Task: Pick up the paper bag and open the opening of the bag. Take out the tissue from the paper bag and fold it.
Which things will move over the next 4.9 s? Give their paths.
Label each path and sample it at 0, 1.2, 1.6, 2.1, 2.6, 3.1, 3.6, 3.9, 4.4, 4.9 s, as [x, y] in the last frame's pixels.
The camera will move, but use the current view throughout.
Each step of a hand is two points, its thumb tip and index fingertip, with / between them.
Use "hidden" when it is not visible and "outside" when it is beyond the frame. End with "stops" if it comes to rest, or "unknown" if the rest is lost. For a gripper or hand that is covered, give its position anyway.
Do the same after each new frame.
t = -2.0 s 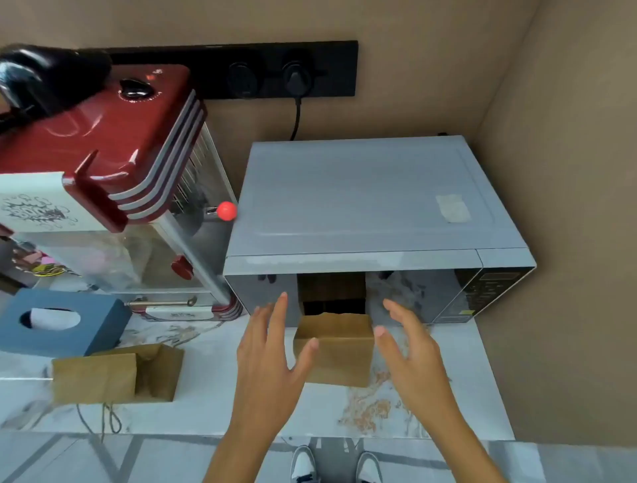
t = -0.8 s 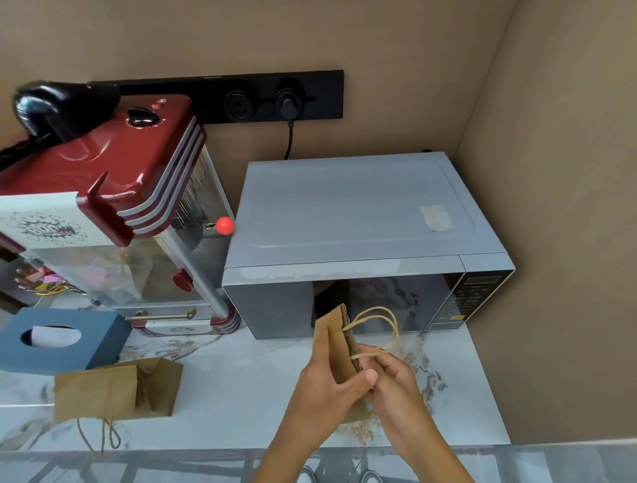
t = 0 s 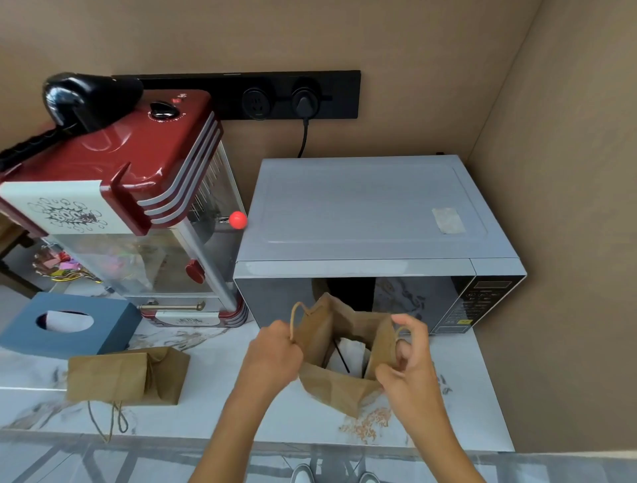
brown paper bag: [344, 357] [332, 365] [364, 371] [347, 358] [348, 379] stops
white tissue: [347, 359] [347, 359] [326, 370] [305, 365] [329, 318] [345, 300] [344, 294] [358, 299] [365, 279] [357, 284]
left hand: [288, 353]/[291, 356] [287, 375]/[301, 325] [314, 381]/[328, 325] [303, 365]/[319, 318] [314, 311]/[317, 294] [343, 311]/[325, 259] [329, 277]/[305, 247] [336, 295]/[335, 276] [312, 286]/[335, 284] [346, 283]/[335, 259]
right hand: [386, 374]/[387, 320] [383, 384]/[367, 393] [349, 391]/[347, 382] [351, 365]/[349, 364] [383, 308]/[358, 295] [383, 292]/[363, 288] [395, 266]/[384, 271] [379, 281]/[375, 282] [406, 281]/[395, 285] [368, 276]/[366, 267]

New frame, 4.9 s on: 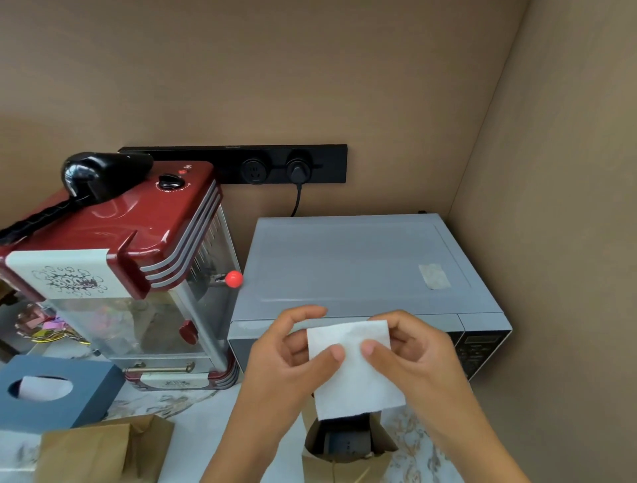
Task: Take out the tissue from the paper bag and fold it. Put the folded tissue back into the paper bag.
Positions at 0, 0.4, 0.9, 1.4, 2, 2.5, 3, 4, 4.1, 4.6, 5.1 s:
brown paper bag: [346, 450] [346, 450] [331, 427] [339, 412] [337, 409] [346, 412] [341, 418] [340, 416] [338, 416] [337, 413] [334, 411]
white tissue: [353, 368] [377, 341] [338, 398] [332, 423] hidden hidden hidden hidden hidden hidden hidden
small paper cup: [346, 443] [346, 443] hidden hidden hidden [330, 431] [339, 418] hidden hidden hidden [325, 424]
left hand: [341, 349]/[330, 324] [337, 343]/[334, 341] [317, 385]/[315, 360] [305, 431]/[328, 372] [311, 435]/[320, 366] [312, 432]/[317, 360] [308, 435]/[315, 367] [312, 434]/[321, 372] [309, 434]/[321, 372] [308, 430]/[317, 369] [311, 426]/[317, 366]
right hand: [362, 341]/[360, 332] [381, 340]/[375, 321] [347, 394]/[342, 386] [348, 415]/[346, 421] [340, 470]/[356, 442] [342, 420]/[342, 419] [320, 454]/[324, 453] [337, 406]/[333, 389] [297, 397]/[298, 392] [327, 406]/[326, 402] [363, 422]/[366, 430]

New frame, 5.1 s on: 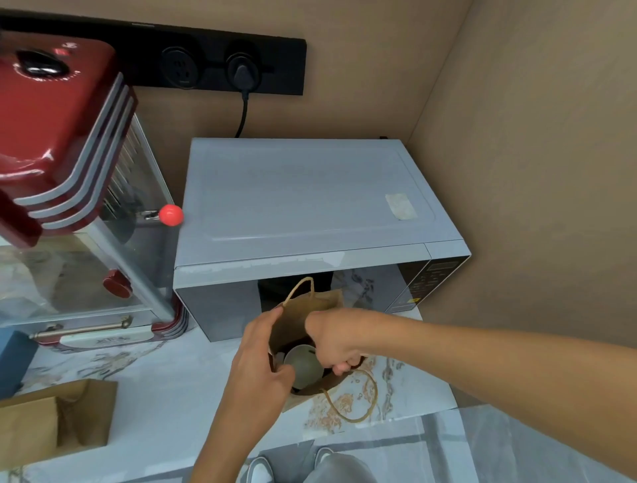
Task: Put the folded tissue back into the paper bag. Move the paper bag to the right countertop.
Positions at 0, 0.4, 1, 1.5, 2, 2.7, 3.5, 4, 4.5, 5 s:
brown paper bag: [308, 349] [308, 348] [312, 347] [320, 356] [319, 351] [312, 369] [408, 440] [584, 459] [616, 344] [621, 283]
thin black straw: [359, 362] [328, 363] [291, 363] [305, 362] [315, 360] hidden hidden hidden hidden hidden
left hand: [283, 365]/[285, 306] [278, 370]/[285, 309] [281, 365]/[289, 306] [288, 341]/[285, 299] [311, 381]/[288, 308] [300, 371]/[296, 342] [399, 429]/[389, 443] [570, 453]/[574, 461] [602, 340]/[621, 340] [596, 276]/[610, 276]
right hand: [335, 354]/[341, 361] [308, 363]/[302, 353] [319, 367]/[309, 352] [316, 348]/[318, 353] [355, 359]/[357, 357] [331, 371]/[331, 333] [430, 418]/[437, 428] [590, 434]/[601, 439] [624, 336]/[629, 333] [628, 274]/[631, 271]

